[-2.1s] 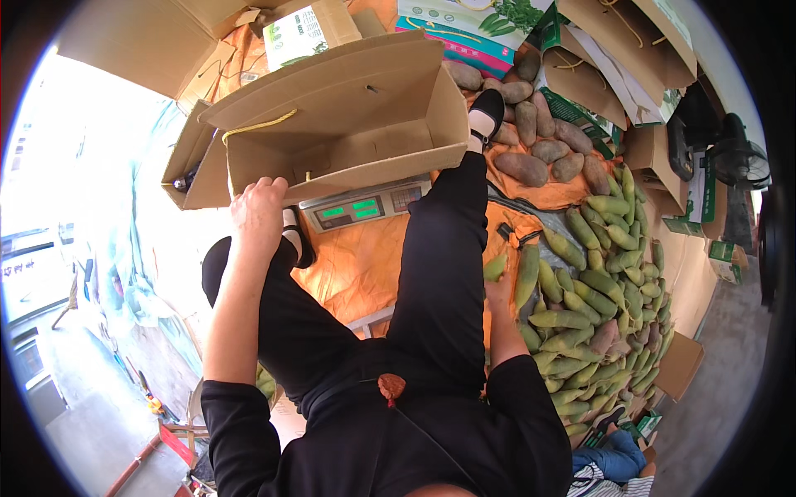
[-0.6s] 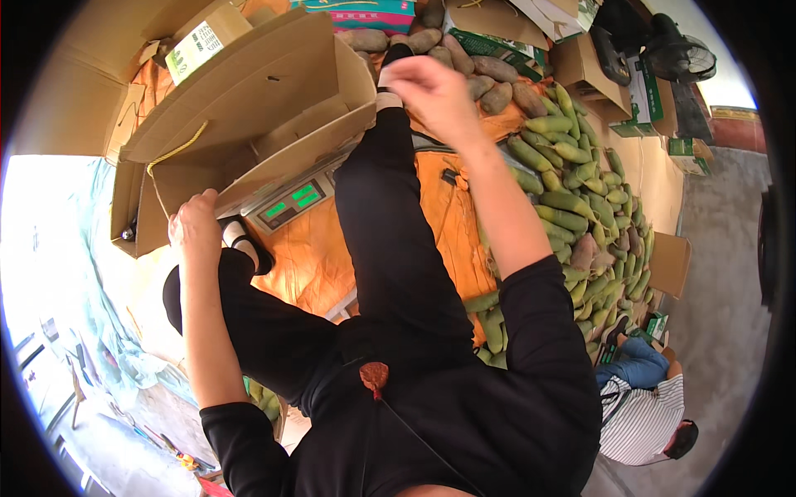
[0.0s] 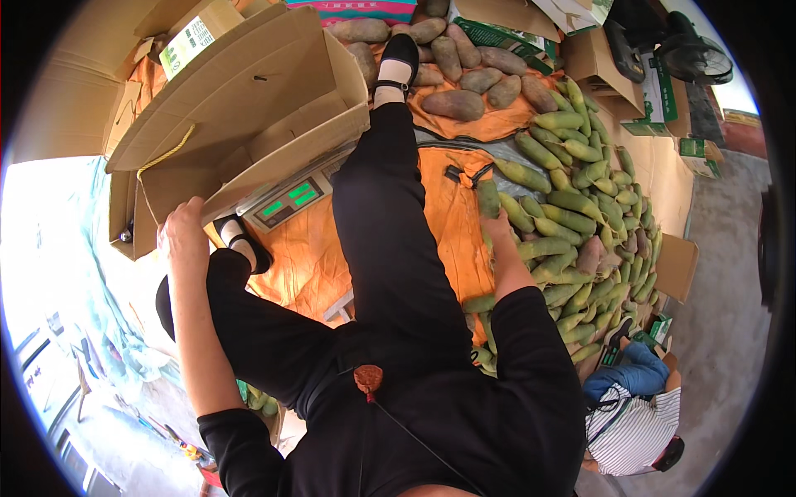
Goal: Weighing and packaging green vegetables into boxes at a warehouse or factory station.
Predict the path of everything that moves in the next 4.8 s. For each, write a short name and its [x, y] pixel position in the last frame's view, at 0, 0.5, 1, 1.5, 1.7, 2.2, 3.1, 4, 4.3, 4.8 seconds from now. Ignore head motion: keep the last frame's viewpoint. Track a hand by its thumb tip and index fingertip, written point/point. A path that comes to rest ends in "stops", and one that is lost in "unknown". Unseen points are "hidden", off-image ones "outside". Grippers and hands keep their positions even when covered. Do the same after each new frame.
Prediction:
green radish: [488, 200] [461, 208] [456, 188] [314, 82] [214, 134] [224, 176] hidden [250, 177] stops
left hand: [191, 219]/[198, 211] [197, 217]/[205, 204] [206, 221]/[210, 217] [212, 222]/[214, 221] [210, 221]/[212, 220] [203, 223]/[208, 218] [202, 223]/[206, 208] [202, 225]/[209, 211] [207, 222]/[211, 214] [210, 230]/[215, 222]
right hand: [480, 216]/[497, 209] [455, 231]/[478, 219] [450, 209]/[461, 199] [377, 131]/[371, 61] [270, 149]/[252, 102] [245, 163]/[244, 149] [465, 141]/[470, 133] [486, 172]/[483, 162] [489, 164]/[486, 162] [497, 162]/[494, 158]

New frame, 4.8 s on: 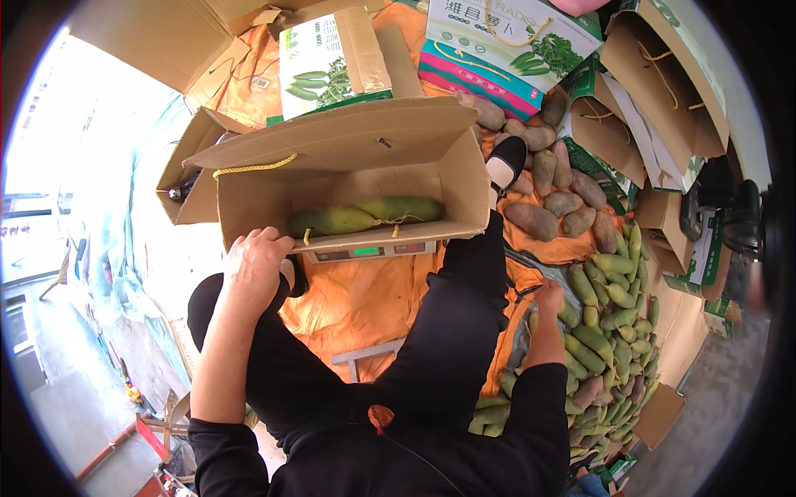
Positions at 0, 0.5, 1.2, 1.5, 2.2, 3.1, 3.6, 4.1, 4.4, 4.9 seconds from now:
green radish: [567, 313] [565, 290] [391, 147] [274, 192] [352, 188] stops
left hand: [277, 257]/[285, 252] [276, 249]/[291, 233] [283, 247]/[289, 244] [278, 247]/[285, 243] [263, 244]/[280, 227] [264, 238]/[276, 220] [265, 241]/[278, 224] [272, 245]/[287, 231] [269, 249]/[286, 233] [283, 252]/[299, 237]
right hand: [545, 283]/[543, 278] [612, 292]/[608, 284] [508, 15]/outside [236, 142]/[228, 151] [399, 184]/[393, 170] [474, 328]/[474, 326] [467, 337]/[473, 328] [461, 331]/[461, 333] [481, 331]/[475, 336] [578, 308]/[570, 317]

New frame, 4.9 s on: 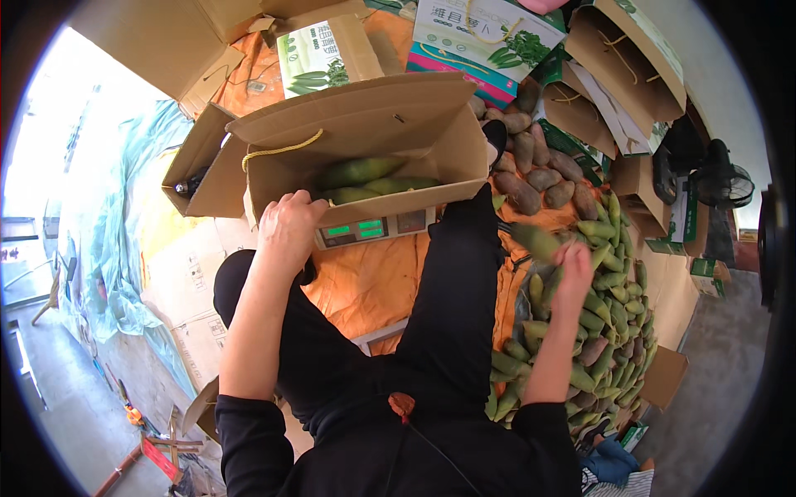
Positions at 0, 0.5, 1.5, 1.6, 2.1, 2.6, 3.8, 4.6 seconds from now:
green radish: [536, 241] [457, 108] [403, 160] stops
green radish: hidden hidden [480, 341] [480, 341] [484, 337] [488, 332] [339, 158] [342, 171]
left hand: [308, 220]/[321, 207] [308, 215]/[320, 205] [296, 212]/[307, 196] [302, 209]/[311, 194] [305, 212]/[312, 198] [307, 210]/[312, 201] [306, 209]/[312, 200] [300, 212]/[306, 197]
right hand: [572, 247]/[567, 257] [543, 51]/[521, 54] [496, 263]/[494, 261] [489, 293]/[490, 290] [474, 322]/[472, 321] [501, 304]/[497, 305] [367, 123]/[355, 120] [483, 304]/[482, 302]

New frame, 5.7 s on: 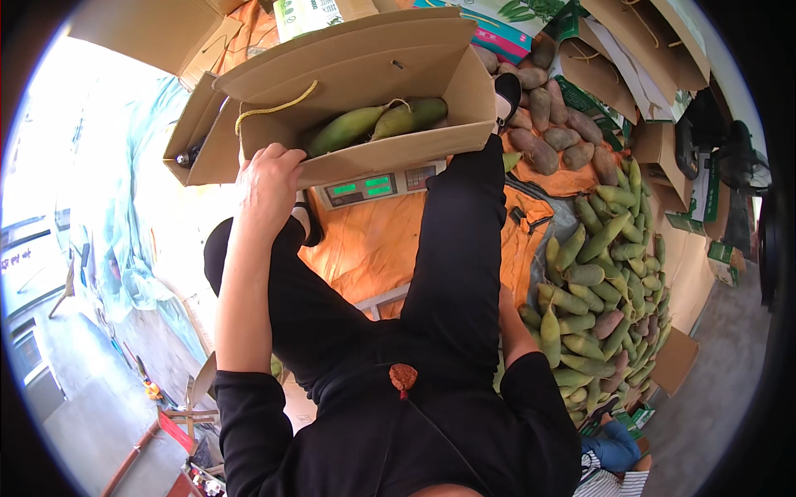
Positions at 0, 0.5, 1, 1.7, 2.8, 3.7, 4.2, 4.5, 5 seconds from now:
green radish: hidden [541, 225] [524, 90] [356, 138] stops
right hand: [483, 289]/[484, 285] [551, 234]/[567, 225] [579, 119]/[599, 97] [421, 100]/[420, 86] [487, 286]/[486, 289] [498, 290]/[500, 288] [485, 267]/[486, 264] [521, 273]/[523, 272] [483, 246]/[490, 241]

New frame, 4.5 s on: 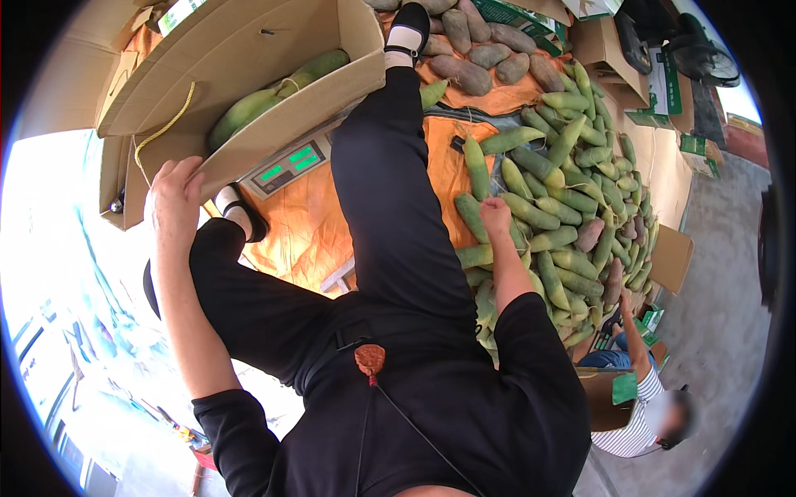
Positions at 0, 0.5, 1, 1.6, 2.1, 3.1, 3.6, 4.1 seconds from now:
green radish: hidden hidden hidden [478, 222] [485, 32] [307, 78] stops
right hand: [483, 203]/[484, 201] [433, 186]/[440, 178] [427, 178]/[427, 175] [461, 179]/[458, 183] [583, 50]/[564, 47] [478, 129]/[473, 128] [473, 206]/[479, 200] [464, 220]/[470, 198]

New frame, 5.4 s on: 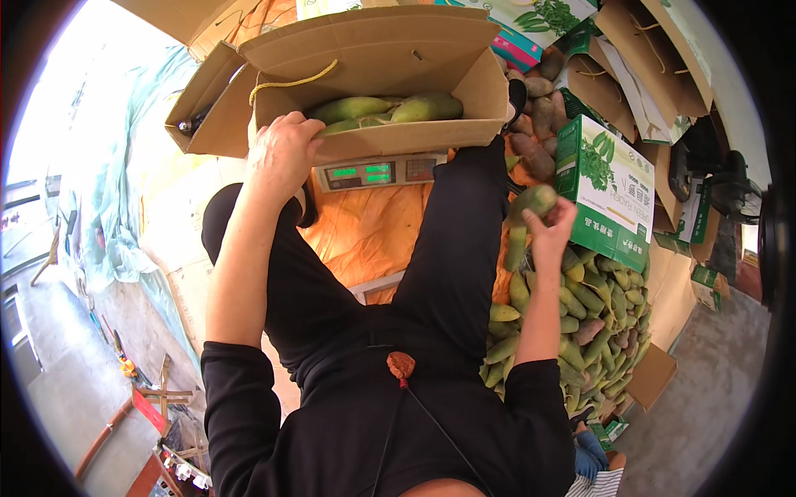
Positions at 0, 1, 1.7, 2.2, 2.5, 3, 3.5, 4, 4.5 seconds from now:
open cardboard box with yellow rope handle: [376, 89] [376, 89] [375, 92] [375, 90] [378, 92] [304, 91] [191, 270] [253, 343] [245, 337]
green radish: [532, 205] [341, 104] [341, 104] [341, 104] [341, 104] [341, 104] [341, 104] hidden hidden
right hand: [527, 211]/[553, 197] [425, 70]/[435, 49] [492, 92]/[499, 83] [491, 99]/[501, 101] [489, 102]/[498, 112] [425, 59]/[434, 66] [248, 216]/[254, 210] [231, 283]/[241, 279] [513, 81]/[509, 82]

